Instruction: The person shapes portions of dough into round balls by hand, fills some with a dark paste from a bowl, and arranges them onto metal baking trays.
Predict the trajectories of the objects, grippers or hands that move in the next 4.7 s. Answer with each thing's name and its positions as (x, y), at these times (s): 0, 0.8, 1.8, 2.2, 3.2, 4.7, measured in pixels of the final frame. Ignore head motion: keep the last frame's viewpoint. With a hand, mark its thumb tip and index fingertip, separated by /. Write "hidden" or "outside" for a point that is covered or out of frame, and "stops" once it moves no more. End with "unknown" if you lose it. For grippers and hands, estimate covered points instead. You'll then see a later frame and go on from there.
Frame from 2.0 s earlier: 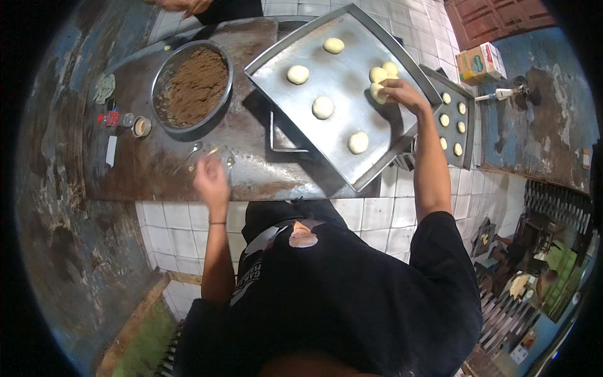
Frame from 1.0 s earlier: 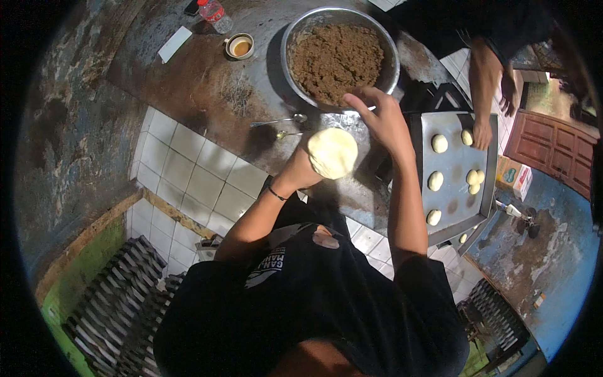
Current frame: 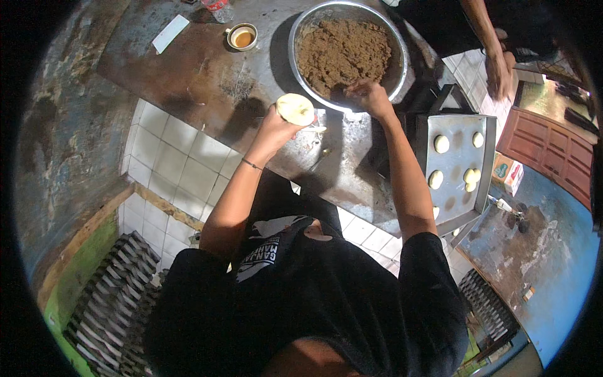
pale dough ball: (295, 109) (296, 116) (353, 121) (400, 174) (460, 220) (456, 173)
left hand: (314, 120)/(309, 111) (315, 128)/(309, 118) (366, 144)/(364, 120) (405, 207)/(417, 178) (475, 240)/(481, 227) (436, 176)/(448, 162)
right hand: (351, 94)/(352, 89) (352, 112)/(354, 102) (381, 163)/(386, 112) (409, 193)/(413, 174) (455, 230)/(460, 208) (462, 158)/(452, 145)

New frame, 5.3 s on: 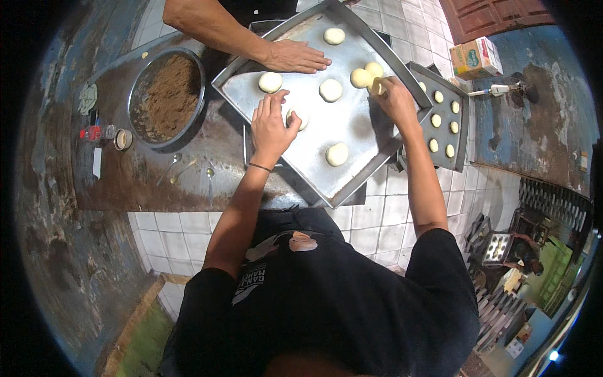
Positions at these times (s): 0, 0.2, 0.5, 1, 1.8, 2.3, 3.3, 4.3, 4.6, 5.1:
pale dough ball: (377, 87) (377, 84) (326, 126) (155, 157) (131, 187) (114, 165) (199, 191) (287, 260) (347, 200) (360, 130)
left hand: (295, 115)/(288, 94) (295, 114)/(289, 93) (301, 107)/(314, 112) (156, 131)/(178, 118) (153, 185)/(144, 173) (158, 150)/(153, 141) (238, 153)/(250, 143) (330, 153)/(311, 110) (349, 159)/(348, 122) (296, 130)/(280, 96)
right hand: (378, 91)/(379, 80) (377, 94)/(376, 85) (340, 132)/(336, 121) (181, 118)/(184, 126) (194, 129)/(196, 123) (140, 149)/(140, 140) (232, 192)/(221, 134) (327, 191)/(316, 164) (338, 173)/(346, 137) (346, 124)/(366, 104)

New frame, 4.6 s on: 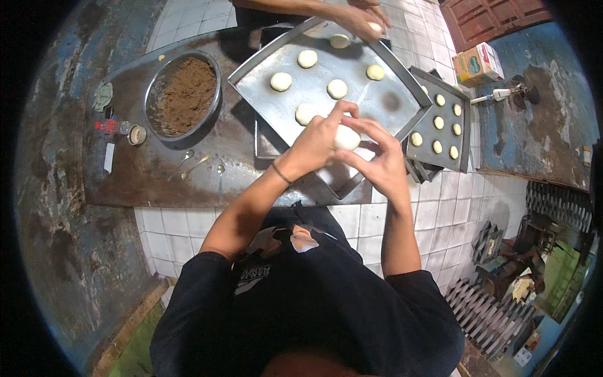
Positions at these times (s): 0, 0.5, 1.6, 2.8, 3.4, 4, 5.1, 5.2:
pale dough ball: (346, 138) (366, 122) (358, 105) stops
pale dough ball: hidden hidden hidden hidden (335, 217) (230, 121) (146, 171) (147, 168)
metal baking tray: (330, 97) (330, 97) (332, 92) (335, 61) (325, 82) stops
left hand: (353, 144)/(351, 108) (304, 123)/(289, 90) (339, 192)/(339, 183) (336, 103)/(323, 97) (326, 178)/(326, 169) (196, 93)/(220, 117) (154, 167)/(151, 165) (155, 165)/(153, 162)
right hand: (343, 151)/(349, 120) (351, 122)/(369, 102) (408, 155)/(404, 150) (299, 77)/(299, 70) (343, 219)/(331, 203) (223, 127)/(231, 117) (202, 121)/(205, 113) (203, 120)/(206, 113)

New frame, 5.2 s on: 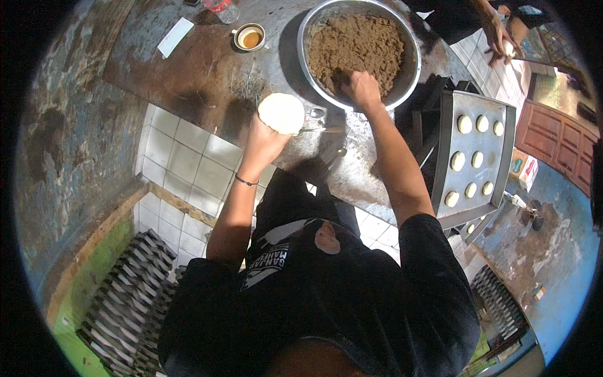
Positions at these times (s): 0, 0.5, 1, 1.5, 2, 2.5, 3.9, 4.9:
pale dough ball: (281, 113) (349, 109) (409, 166) (464, 210) (482, 221) (481, 242) (420, 168) hidden
pale dough ball: hidden hidden hidden hidden hidden hidden (470, 147) (444, 173)
left hand: (302, 121)/(293, 112) (365, 123)/(362, 103) (416, 194)/(421, 169) (470, 210)/(470, 201) (498, 243)/(503, 235) (487, 263)/(505, 245) (401, 196)/(400, 167) (452, 163)/(443, 166)
right hand: (346, 85)/(351, 78) (365, 119)/(369, 107) (419, 195)/(428, 166) (461, 233)/(480, 211) (473, 228)/(477, 209) (471, 249)/(473, 238) (407, 175)/(420, 150) (442, 191)/(444, 176)

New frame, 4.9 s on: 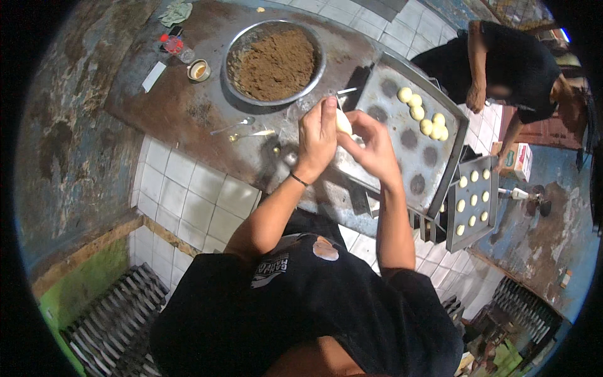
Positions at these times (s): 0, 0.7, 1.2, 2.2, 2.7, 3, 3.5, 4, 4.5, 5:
pale dough ball: (342, 123) (250, 123) (206, 112) (224, 103) (247, 85) (272, 102) (344, 142) (399, 155) (437, 193) (411, 169)
left hand: (331, 100)/(337, 116) (260, 130)/(255, 111) (218, 116)/(218, 110) (238, 110)/(235, 105) (266, 97)/(264, 82) (286, 126)/(291, 103) (344, 130)/(350, 126) (415, 154)/(420, 147) (446, 200)/(454, 164) (406, 174)/(411, 146)
right hand: (336, 136)/(339, 123) (268, 89)/(280, 86) (279, 92)/(282, 89) (272, 81)/(273, 81) (266, 99)/(249, 77) (269, 120)/(275, 84) (334, 158)/(345, 114) (397, 170)/(390, 150) (421, 191)/(420, 173) (407, 176)/(410, 162)

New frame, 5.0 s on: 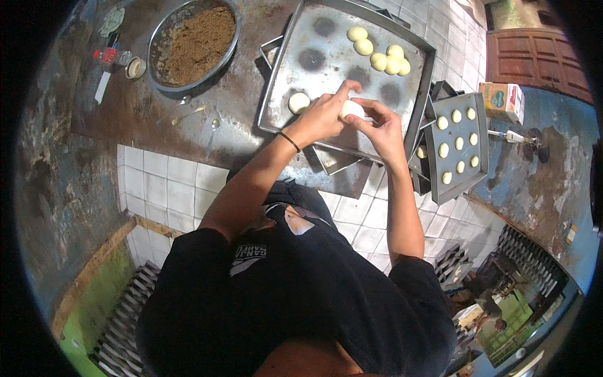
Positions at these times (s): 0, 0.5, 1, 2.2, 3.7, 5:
pale dough ball: (352, 111) (338, 120) (346, 116) stops
pale dough ball: (364, 46) (364, 46) (364, 48) (175, 112) (159, 89) (259, 99)
left hand: (351, 119)/(351, 84) (302, 117)/(297, 94) (298, 114)/(291, 96) (192, 113)/(187, 95) (184, 95)/(179, 77) (275, 103)/(261, 77)
right hand: (348, 121)/(353, 104) (327, 131)/(335, 99) (358, 53)/(374, 48) (161, 75)/(175, 65) (179, 96)/(153, 87) (286, 103)/(279, 90)

